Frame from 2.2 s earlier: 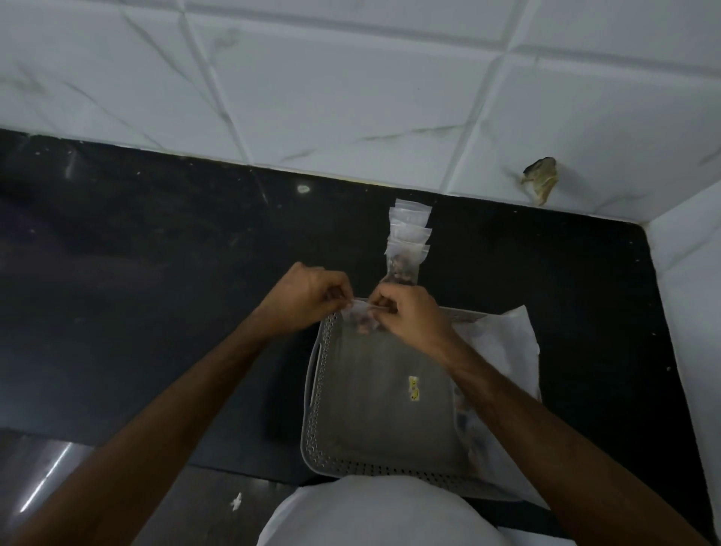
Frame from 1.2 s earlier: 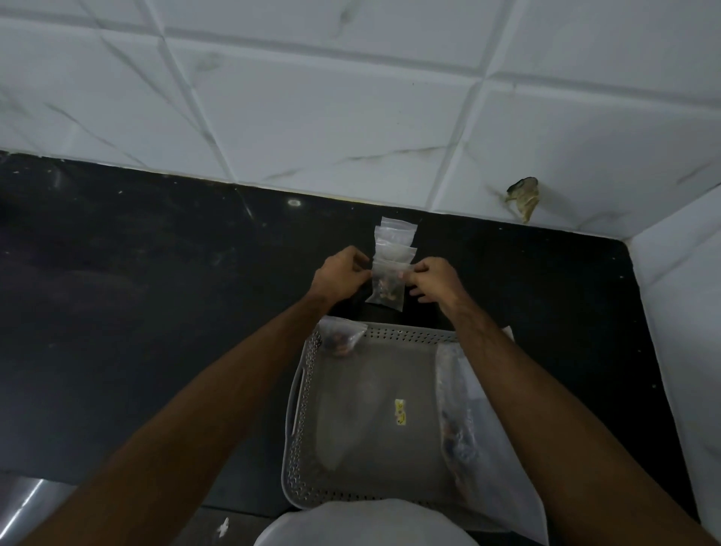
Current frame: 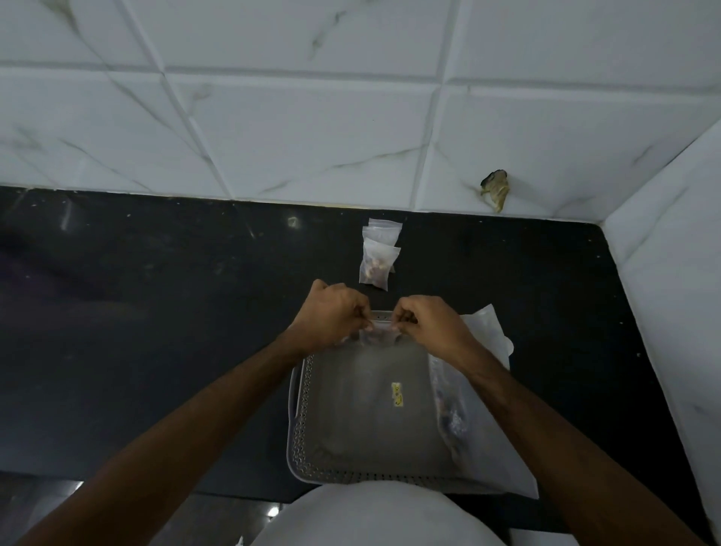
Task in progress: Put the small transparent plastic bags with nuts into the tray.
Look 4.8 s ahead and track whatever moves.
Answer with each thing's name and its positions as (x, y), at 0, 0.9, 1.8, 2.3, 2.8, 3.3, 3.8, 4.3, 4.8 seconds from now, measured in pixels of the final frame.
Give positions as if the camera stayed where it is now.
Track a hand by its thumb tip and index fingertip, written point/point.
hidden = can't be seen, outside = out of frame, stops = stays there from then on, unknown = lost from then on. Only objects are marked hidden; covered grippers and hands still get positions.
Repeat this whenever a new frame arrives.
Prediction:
small clear bag of nuts: (377, 263) (378, 262) (345, 336) (337, 339) (334, 347) (336, 343) (331, 347) stops
small clear bag of nuts: (380, 235) (380, 235) (380, 235) (380, 235) (380, 235) (380, 235) (380, 235) (379, 246) (383, 252)
left hand: (369, 322)/(368, 319) (363, 269)/(356, 257) (331, 326)/(327, 321) (324, 329)/(320, 313) (325, 335)/(326, 323) (326, 328)/(325, 313) (347, 271)/(345, 259) (367, 247)/(359, 239) (373, 247)/(370, 248)
right hand: (395, 328)/(393, 324) (388, 266)/(393, 269) (362, 336)/(362, 338) (357, 331)/(356, 335) (348, 328)/(346, 330) (346, 327)/(352, 321) (410, 259)/(410, 261) (388, 254)/(395, 246) (390, 247)/(390, 248)

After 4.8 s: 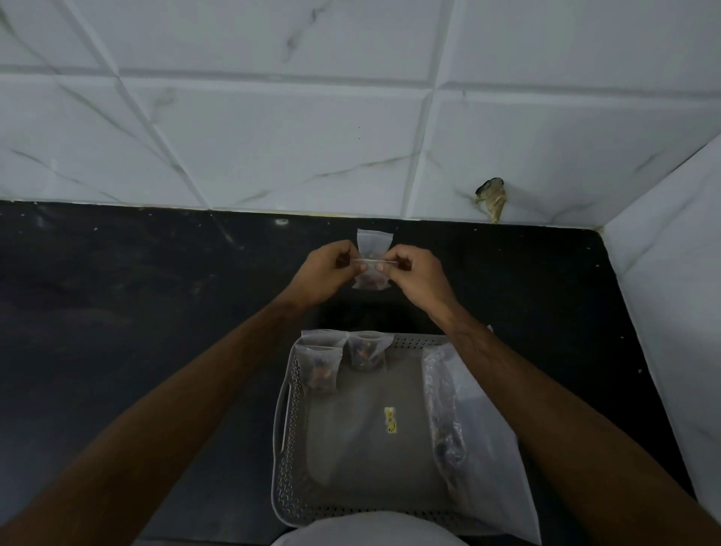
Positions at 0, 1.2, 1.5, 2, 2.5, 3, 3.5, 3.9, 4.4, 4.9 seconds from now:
small clear bag of nuts: (373, 272) (362, 362) stops
small clear bag of nuts: (374, 244) (374, 244) (374, 244) (374, 244) (377, 246) (378, 244) (364, 288) (336, 380) (315, 398) (313, 392)
left hand: (362, 267)/(358, 268) (353, 339)/(354, 331) (353, 336)/(354, 330) (355, 271)/(352, 265) (366, 258)/(358, 246) (372, 240)/(368, 240) (348, 280)/(332, 281) (322, 361)/(312, 357) (306, 380)/(298, 375) (319, 370)/(313, 363)
right hand: (380, 267)/(380, 267) (374, 344)/(373, 339) (368, 342)/(375, 336) (399, 266)/(400, 268) (383, 247)/(387, 244) (374, 240)/(378, 241) (365, 281)/(380, 279) (355, 361)/(354, 356) (334, 380)/(338, 384) (325, 370)/(327, 373)

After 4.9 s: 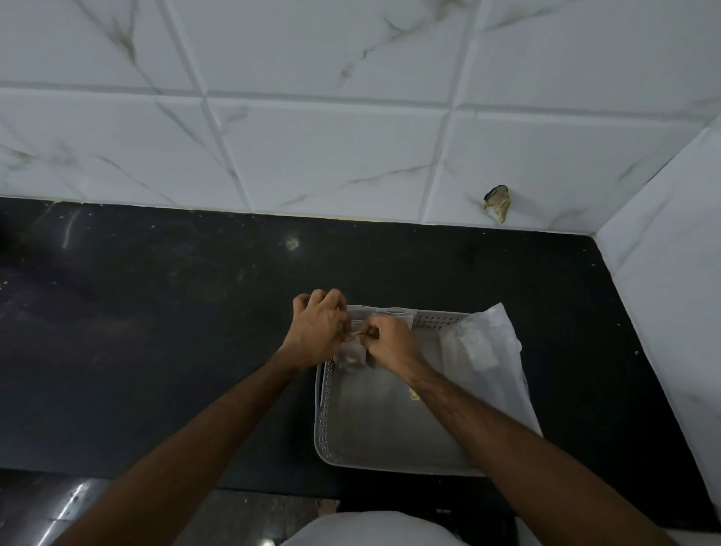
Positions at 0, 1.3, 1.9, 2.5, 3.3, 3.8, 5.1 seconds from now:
small clear bag of nuts: (350, 351) (352, 362) (352, 362) (352, 362) (352, 362) (248, 240) (255, 245)
gray perforated plastic tray: (411, 393) (411, 393) (413, 400) (390, 369) (294, 273) stops
large translucent plastic bag: (490, 375) (487, 386) (494, 402) (462, 364) (354, 266) stops
small white plastic scoop: (515, 344) (515, 344) (515, 344) (515, 344) (515, 344) (515, 344) (389, 286)
left hand: (353, 337)/(347, 332) (373, 337)/(384, 303) (346, 363)/(330, 353) (321, 360)/(316, 341) (241, 258)/(236, 251) (259, 258)/(249, 234) (326, 303)/(328, 295)
right hand: (358, 338)/(360, 340) (485, 425)/(485, 429) (508, 374)/(505, 386) (476, 329)/(470, 343) (359, 238)/(364, 255) (381, 246)/(378, 257) (381, 298)/(394, 287)

